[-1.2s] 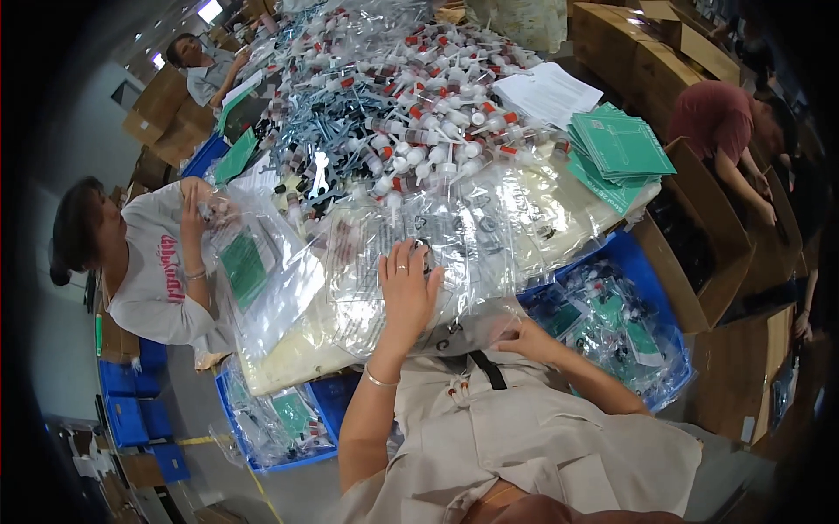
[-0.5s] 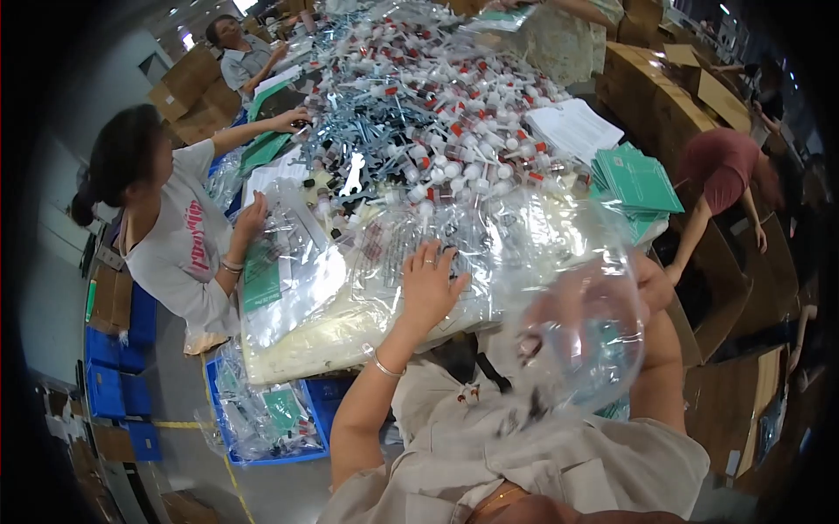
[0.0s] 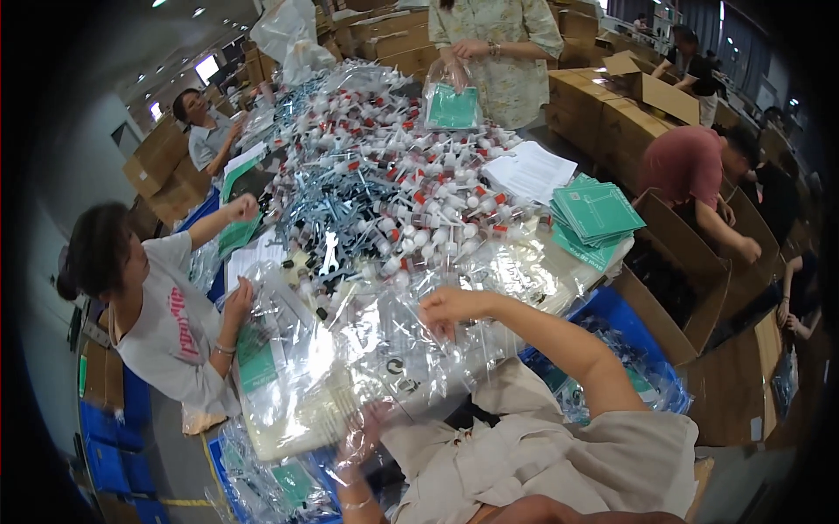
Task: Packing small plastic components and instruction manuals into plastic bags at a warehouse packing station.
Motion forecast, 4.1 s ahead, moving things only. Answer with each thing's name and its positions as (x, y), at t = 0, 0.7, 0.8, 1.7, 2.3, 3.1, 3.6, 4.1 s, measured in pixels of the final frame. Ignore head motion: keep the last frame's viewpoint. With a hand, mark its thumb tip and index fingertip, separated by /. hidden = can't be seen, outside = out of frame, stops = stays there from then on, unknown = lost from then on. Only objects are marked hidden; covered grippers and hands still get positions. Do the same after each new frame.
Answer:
clear plastic bag: (393, 360) (425, 333) (426, 332) (421, 332) (429, 332) (429, 333) (431, 334) (423, 333)
green instruction manual: (600, 210) (600, 210) (600, 210) (600, 210) (600, 210) (599, 210) (592, 214) (578, 127)
left hand: (381, 422)/(381, 402) (446, 351)/(432, 334) (437, 349)/(428, 335) (389, 351)/(390, 333) stops
right hand: (424, 320)/(428, 330) (429, 346)/(433, 351) (427, 342)/(434, 348) (425, 334)/(438, 345) (591, 253)/(586, 221) (591, 244)/(589, 228) (597, 243)/(598, 230) (602, 132)/(595, 119)

